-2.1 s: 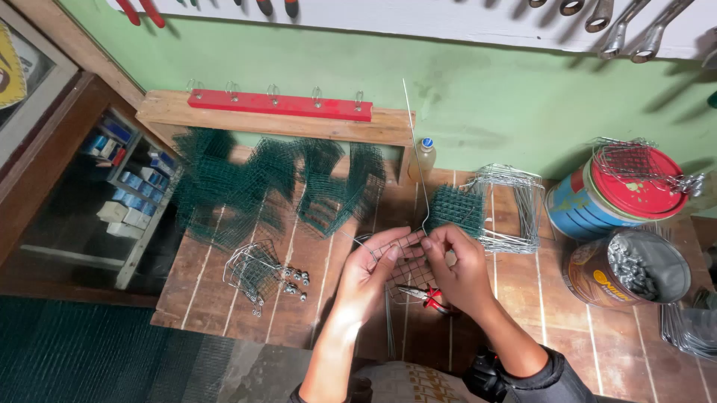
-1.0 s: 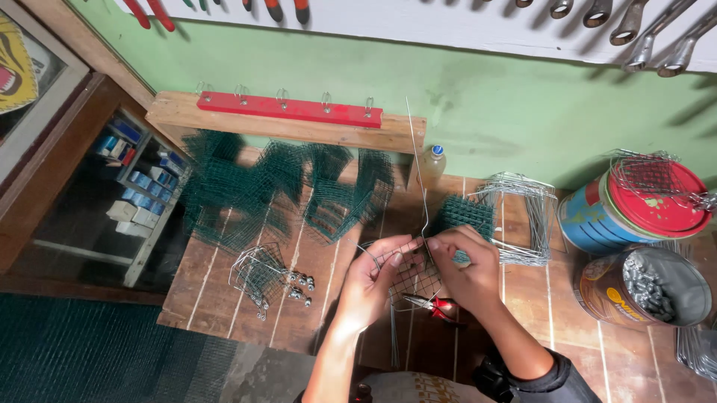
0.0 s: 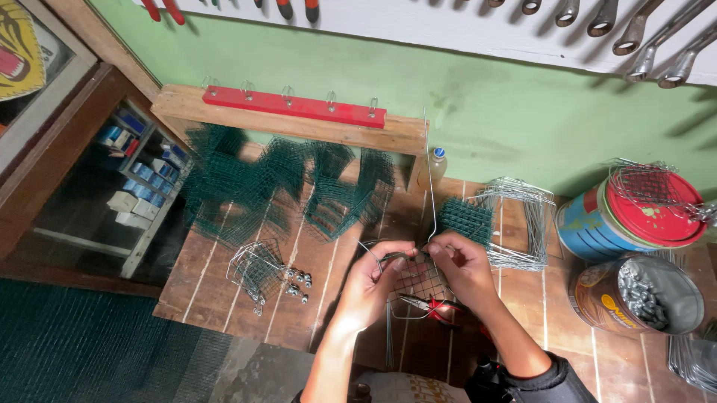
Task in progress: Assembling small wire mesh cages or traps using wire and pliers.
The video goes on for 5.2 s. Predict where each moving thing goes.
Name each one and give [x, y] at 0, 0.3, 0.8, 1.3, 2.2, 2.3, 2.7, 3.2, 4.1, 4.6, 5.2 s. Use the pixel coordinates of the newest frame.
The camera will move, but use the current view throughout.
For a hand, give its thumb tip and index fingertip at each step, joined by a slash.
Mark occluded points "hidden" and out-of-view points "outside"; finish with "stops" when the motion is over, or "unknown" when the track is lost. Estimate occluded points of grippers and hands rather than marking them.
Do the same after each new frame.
bent wire frame with green mesh panel: [416, 280] [419, 279] [428, 266] [425, 243] [423, 244] [424, 245] [437, 246] [438, 252] [443, 258] [446, 263] [459, 253]
left hand: [401, 262]/[412, 249] [405, 262]/[418, 247] [413, 245]/[424, 230] [399, 226]/[401, 224] [396, 220]/[406, 218] [400, 220]/[409, 220] [411, 218]/[421, 218] [416, 218]/[416, 222] [420, 224]/[417, 228] [422, 229]/[419, 233] [432, 244]/[428, 228]
right hand: [432, 249]/[430, 252] [434, 246]/[437, 254] [445, 235]/[447, 241] [454, 215]/[451, 223] [455, 217]/[463, 231] [459, 219]/[465, 233] [470, 222]/[476, 235] [466, 233]/[476, 248] [469, 241]/[475, 254] [471, 246]/[481, 261] [492, 239]/[491, 245]

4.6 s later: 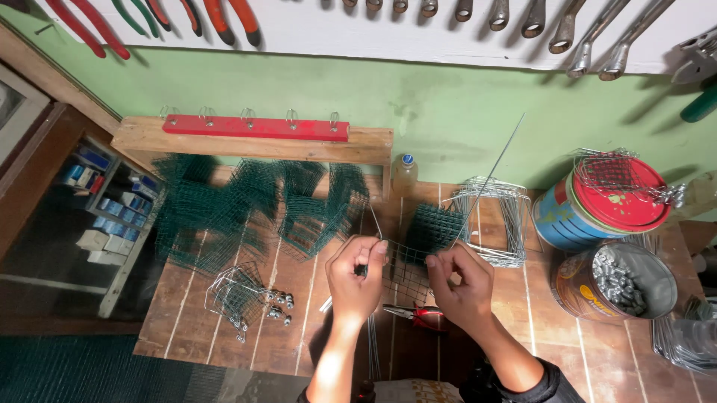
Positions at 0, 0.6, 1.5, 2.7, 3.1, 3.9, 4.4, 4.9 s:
bent wire frame with green mesh panel: [409, 274] [423, 262] [433, 263] [425, 268] [426, 263] [426, 252] stops
left hand: [382, 243]/[381, 247] [395, 256]/[390, 240] [398, 258]/[405, 242] [394, 252]/[401, 248] [400, 244]/[396, 248] [393, 259]/[391, 244] [398, 256]/[398, 245] [398, 249]/[404, 250]
right hand: [432, 255]/[443, 269] [455, 243]/[454, 250] [464, 245]/[462, 252] [453, 247]/[453, 253] [454, 246]/[453, 251] [465, 236]/[463, 242] [467, 237]/[464, 243] [469, 240]/[468, 246]

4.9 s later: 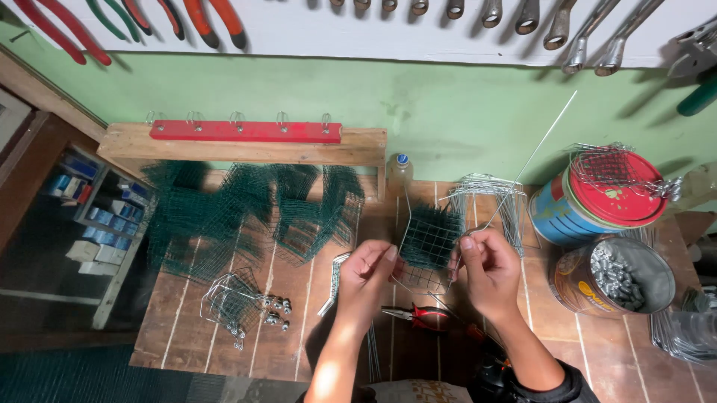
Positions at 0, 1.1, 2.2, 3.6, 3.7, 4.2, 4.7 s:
left hand: [393, 253]/[399, 253] [402, 257]/[405, 259] [406, 264]/[402, 248] [403, 259]/[402, 260] [403, 261]/[405, 261] [408, 263]/[411, 265] [407, 261]/[410, 254]

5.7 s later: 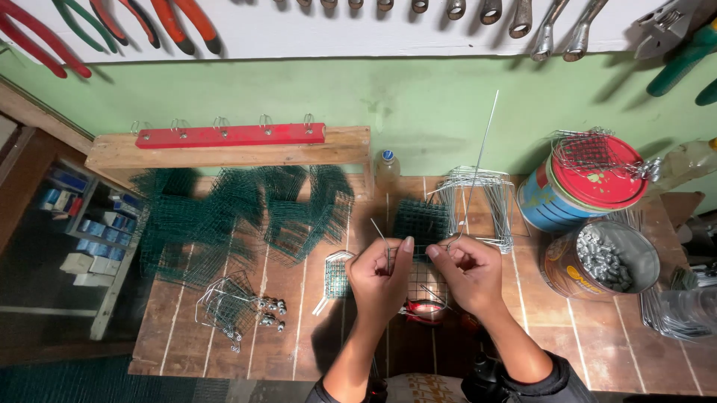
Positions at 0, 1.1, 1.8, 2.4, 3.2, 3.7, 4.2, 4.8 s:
bent wire frame with green mesh panel: [419, 274] [433, 262] [345, 233] [379, 263] [366, 251] [376, 256] [391, 262] [395, 263]
left hand: [409, 242]/[407, 251] [426, 270]/[423, 246] [340, 258]/[344, 257] [354, 275]/[375, 255] [352, 256]/[342, 236] [374, 266]/[359, 244] [368, 268]/[362, 239] [372, 268]/[365, 238]
right hand: [433, 250]/[435, 257] [478, 231]/[461, 236] [509, 233]/[495, 228] [410, 274]/[405, 267] [393, 279]/[390, 273] [396, 275]/[406, 279] [418, 256]/[415, 268] [419, 261]/[418, 273]

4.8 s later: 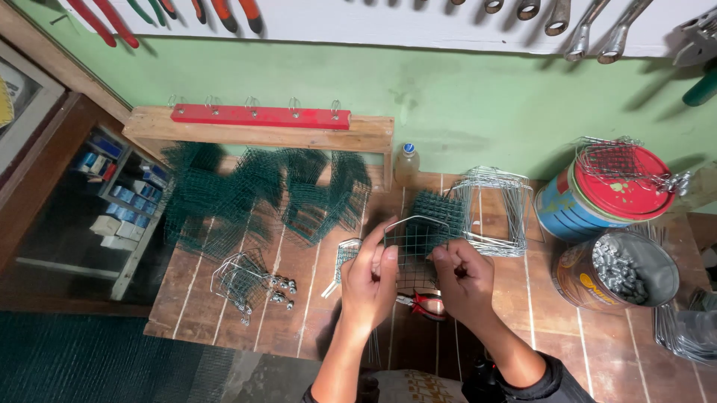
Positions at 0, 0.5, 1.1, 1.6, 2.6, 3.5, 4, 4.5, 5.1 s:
bent wire frame with green mesh panel: [414, 249] [418, 248] [396, 246] [344, 263] [348, 266] [353, 263] stops
left hand: [393, 249]/[389, 220] [392, 250]/[391, 219] [379, 267]/[373, 245] [336, 289]/[333, 266] [339, 281]/[341, 269] [338, 287]/[335, 262] [339, 289]/[335, 276] [336, 295]/[338, 279] [339, 296]/[337, 281]
right hand: [438, 251]/[436, 262] [444, 247]/[439, 258] [418, 249]/[416, 256] [358, 282]/[361, 266] [363, 301]/[360, 289] [371, 292]/[369, 292] [366, 289]/[374, 289] stops

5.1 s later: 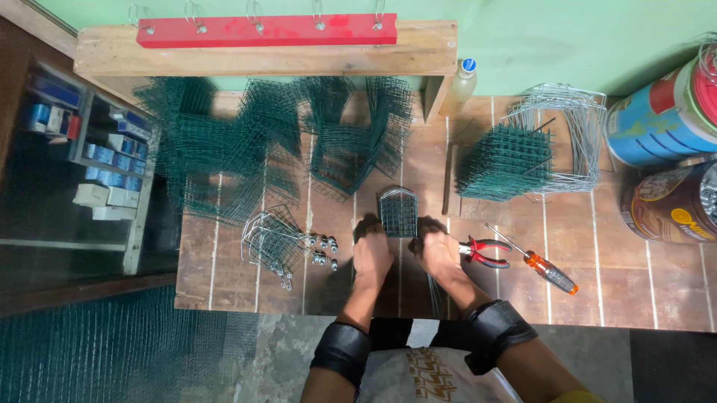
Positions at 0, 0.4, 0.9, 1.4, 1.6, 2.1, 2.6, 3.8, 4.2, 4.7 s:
bent wire frame with green mesh panel: [398, 213] [399, 217] [405, 218] [412, 220] [414, 221] [413, 221] [411, 220] [402, 216] stops
left hand: [383, 248]/[378, 232] [393, 251]/[371, 202] [393, 250]/[388, 194] [406, 255]/[415, 187] [404, 252]/[415, 185] [408, 251]/[414, 185] [396, 245]/[417, 187] [386, 256]/[371, 221] [384, 252]/[379, 250] [387, 246]/[381, 243]

